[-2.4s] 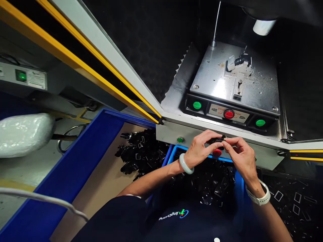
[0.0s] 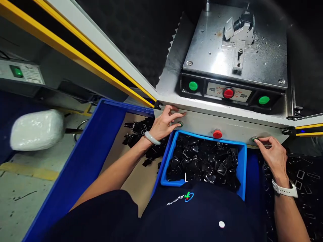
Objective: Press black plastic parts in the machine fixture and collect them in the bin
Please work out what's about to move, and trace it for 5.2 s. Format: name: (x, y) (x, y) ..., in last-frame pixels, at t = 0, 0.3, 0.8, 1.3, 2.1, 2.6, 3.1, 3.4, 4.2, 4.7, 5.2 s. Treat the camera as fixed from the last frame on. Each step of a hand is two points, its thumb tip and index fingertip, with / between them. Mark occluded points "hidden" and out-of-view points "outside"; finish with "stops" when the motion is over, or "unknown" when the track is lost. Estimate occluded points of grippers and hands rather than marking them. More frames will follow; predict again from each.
black plastic housing: (240, 24) (240, 24) (240, 24) (240, 24) (240, 24) (242, 18) hidden hidden hidden hidden hidden
black plastic housing: hidden hidden hidden (119, 134) (210, 114) (225, 29) (238, 14) (240, 20) stops
small black plastic cover: hidden hidden (236, 155) (234, 148) (219, 113) hidden hidden hidden hidden hidden hidden
black plastic housing: hidden hidden hidden hidden hidden hidden hidden hidden hidden (151, 139) (178, 130)
small black plastic cover: hidden hidden hidden hidden hidden hidden hidden hidden hidden (230, 155) (220, 143)
left hand: (179, 123)/(184, 115) (172, 123)/(172, 116) (130, 137)/(129, 133) (129, 133)/(125, 130) (215, 117)/(215, 111) (222, 16)/(222, 21) (237, 23)/(234, 15) (187, 109)/(189, 107) (145, 124)/(147, 122) (157, 137)/(155, 139) (179, 140)/(171, 128)
right hand: (256, 138)/(258, 142) (251, 144)/(251, 141) (237, 157)/(236, 152) (235, 153)/(237, 147) (218, 119)/(221, 118) outside/(256, 3) (273, 161)/(274, 146) (257, 139)/(258, 138) (229, 151)/(230, 145) (230, 155)/(232, 151) (223, 148)/(226, 139)

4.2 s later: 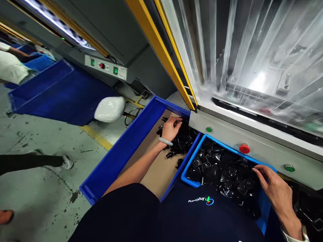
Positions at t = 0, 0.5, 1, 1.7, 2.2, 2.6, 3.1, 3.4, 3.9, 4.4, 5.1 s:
black plastic housing: (296, 49) (296, 49) (296, 49) (296, 49) (300, 44) hidden hidden hidden hidden hidden hidden
black plastic housing: hidden (181, 137) (211, 135) (251, 130) (274, 58) (297, 40) (292, 51) (292, 51) hidden hidden hidden
small black plastic cover: hidden (254, 176) (251, 160) (260, 131) hidden hidden hidden hidden hidden hidden hidden
black plastic housing: hidden hidden hidden hidden hidden hidden hidden hidden hidden (185, 127) (248, 138)
small black plastic cover: hidden hidden hidden hidden hidden hidden hidden hidden (261, 174) (252, 168) (253, 139)
left hand: (181, 123)/(183, 122) (186, 136)/(183, 138) (209, 144)/(205, 132) (254, 134)/(258, 129) (279, 44)/(276, 50) (297, 45)/(296, 42) (213, 130)/(216, 124) (210, 128)/(212, 121) (182, 138)/(190, 135) (184, 128)/(185, 128) (251, 144)/(250, 139)
right hand: (255, 171)/(256, 165) (255, 176)/(256, 173) (254, 166)/(257, 157) (260, 136)/(263, 134) (302, 41)/(317, 37) outside (293, 167)/(293, 166) (287, 169)/(286, 166) (260, 179)/(263, 179) (255, 171)/(254, 168) (255, 143)/(253, 143)

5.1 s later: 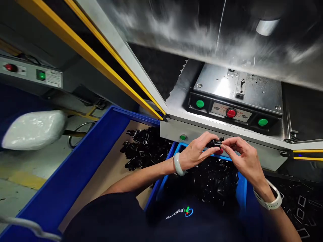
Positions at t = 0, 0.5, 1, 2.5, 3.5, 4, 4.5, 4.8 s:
black plastic housing: (215, 143) (235, 61) (247, 51) hidden (241, 60) (247, 58) hidden hidden
black plastic housing: hidden hidden hidden hidden (208, 137) (229, 66) (243, 61) (243, 61)
small black plastic cover: hidden hidden hidden (218, 166) (216, 139) hidden hidden hidden
left hand: (219, 147)/(220, 141) (233, 63)/(231, 63) (242, 63)/(242, 56) (158, 161)/(163, 151) (214, 142)/(211, 136) (232, 61)/(227, 63) (237, 67)/(233, 57) (190, 132)/(192, 129)
right hand: (223, 145)/(222, 145) (244, 53)/(256, 50) (274, 186)/(274, 166) (220, 172)/(222, 167) (234, 130)/(232, 128) (243, 59)/(253, 53) (275, 188)/(275, 167) (257, 158)/(257, 158)

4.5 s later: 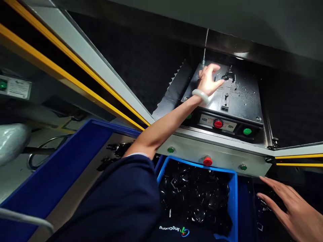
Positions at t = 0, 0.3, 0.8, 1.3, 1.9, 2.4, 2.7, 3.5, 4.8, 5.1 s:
black plastic housing: hidden hidden hidden hidden (171, 165) (198, 165) (200, 131) (226, 67) hidden hidden
small black plastic cover: hidden hidden hidden hidden (206, 173) (204, 162) hidden hidden hidden hidden
left hand: (221, 82)/(217, 74) (177, 145)/(180, 142) (170, 151)/(171, 141) (137, 156)/(125, 152) (171, 166)/(178, 151) (201, 170)/(212, 154) (203, 132)/(207, 121) (230, 71)/(228, 65) (136, 151)/(136, 146) (135, 153)/(134, 149)
right hand: (261, 197)/(261, 176) (245, 167)/(245, 166) (238, 175)/(237, 168) (216, 195)/(213, 188) (209, 178)/(211, 173) (202, 163)/(204, 163) (217, 120)/(216, 116) (274, 195)/(277, 172) (218, 190)/(217, 185) (222, 187)/(221, 180)

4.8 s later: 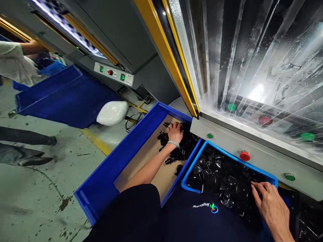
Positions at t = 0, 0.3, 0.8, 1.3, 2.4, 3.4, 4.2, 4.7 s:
black plastic housing: hidden hidden (218, 143) (244, 147) (291, 54) hidden hidden hidden
small black plastic cover: hidden hidden (240, 160) (250, 146) hidden hidden hidden hidden
black plastic housing: hidden hidden hidden hidden hidden hidden (182, 141) (230, 153)
small black plastic cover: hidden hidden hidden hidden hidden hidden (262, 183) (240, 154)
left hand: (182, 131)/(183, 127) (182, 132)/(181, 128) (216, 141)/(221, 136) (247, 151)/(251, 144) (289, 65)/(289, 53) (196, 128)/(198, 124) (189, 143)/(184, 140) (236, 141)/(234, 151)
right hand: (252, 187)/(250, 184) (258, 186)/(256, 180) (245, 161)/(244, 158) (251, 149)/(248, 149) outside (273, 187)/(265, 180) (263, 188)/(261, 181) (244, 167)/(236, 157)

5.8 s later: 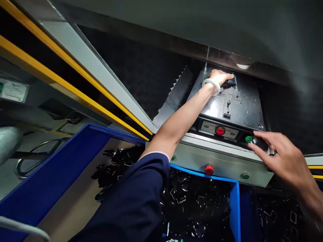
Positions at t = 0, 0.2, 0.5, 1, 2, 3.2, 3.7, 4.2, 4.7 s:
black plastic housing: (224, 90) (228, 79) (227, 85) (227, 85) (227, 85) (227, 85) (230, 84) hidden hidden
black plastic housing: hidden hidden hidden hidden (128, 160) (206, 163) (216, 89) (227, 85) (227, 85)
small black plastic cover: hidden hidden hidden hidden (215, 190) (212, 162) hidden hidden hidden
right hand: (254, 146)/(256, 134) (275, 208)/(275, 183) (249, 180)/(247, 174) (240, 180)/(238, 175) (217, 191)/(217, 188) (212, 161)/(212, 162) (222, 78)/(233, 75) (268, 208)/(269, 183) (247, 175)/(248, 175)

